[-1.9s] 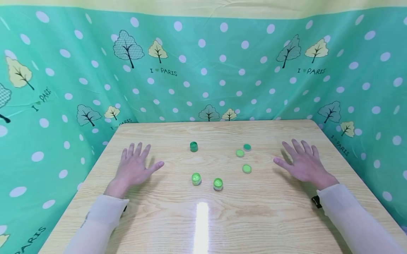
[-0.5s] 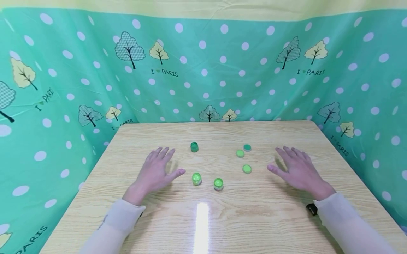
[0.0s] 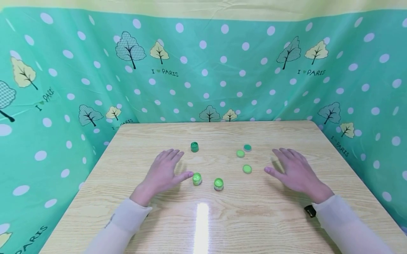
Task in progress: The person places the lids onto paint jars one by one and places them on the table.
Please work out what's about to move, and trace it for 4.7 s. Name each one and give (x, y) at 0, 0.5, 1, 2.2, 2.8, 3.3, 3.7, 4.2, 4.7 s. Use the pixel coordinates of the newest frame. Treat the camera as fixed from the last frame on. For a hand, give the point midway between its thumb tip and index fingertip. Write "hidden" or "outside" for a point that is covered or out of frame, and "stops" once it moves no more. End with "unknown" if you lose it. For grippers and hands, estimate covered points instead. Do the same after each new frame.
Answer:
left hand: (184, 164) (195, 167) (206, 171) (218, 187) (217, 189) (218, 189) (217, 189) (214, 191) (213, 193)
right hand: (270, 161) (267, 162) (263, 165) (257, 168) (253, 169) (250, 169) (249, 168) unknown

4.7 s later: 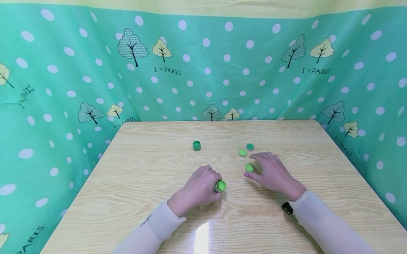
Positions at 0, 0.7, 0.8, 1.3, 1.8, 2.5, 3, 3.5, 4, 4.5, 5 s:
light green jar lid: (250, 168) (250, 168) (250, 168) (250, 169) (250, 170) (247, 171) (244, 173) (239, 175) (234, 178) (230, 180) (227, 183)
right hand: (246, 166) (246, 170) (246, 171) (246, 172) (246, 173) (244, 173) (241, 174) (235, 178) (230, 181) (227, 184) (224, 186)

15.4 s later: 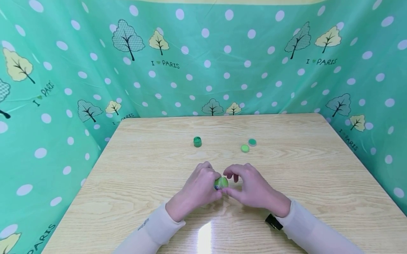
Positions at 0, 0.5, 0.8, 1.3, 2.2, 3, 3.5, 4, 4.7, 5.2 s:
light green paint jar: (218, 184) (218, 185) (218, 184) (218, 184) (218, 184) (218, 184) (218, 184) (218, 183) (217, 176) (210, 168)
light green jar lid: (224, 182) (224, 183) (224, 182) (224, 182) (224, 182) (224, 182) (224, 182) (224, 181) (221, 174) (214, 166)
left hand: (217, 192) (217, 192) (217, 192) (216, 192) (217, 192) (217, 192) (217, 192) (217, 191) (218, 178) (211, 171)
right hand: (220, 186) (221, 188) (221, 188) (222, 187) (221, 187) (220, 187) (220, 188) (220, 187) (223, 176) (225, 173)

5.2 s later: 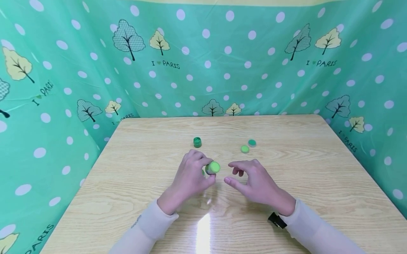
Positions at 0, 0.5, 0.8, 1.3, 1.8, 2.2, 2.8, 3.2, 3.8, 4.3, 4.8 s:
light green paint jar: (211, 169) (198, 162) (191, 159) (182, 158) stops
light green jar lid: (214, 167) (200, 159) (192, 157) (182, 156) stops
left hand: (211, 172) (197, 165) (190, 162) (180, 160) (179, 160) (178, 156) (196, 164) (200, 174) (198, 180) stops
right hand: (225, 174) (229, 174) (232, 175) (236, 176) (238, 176) stops

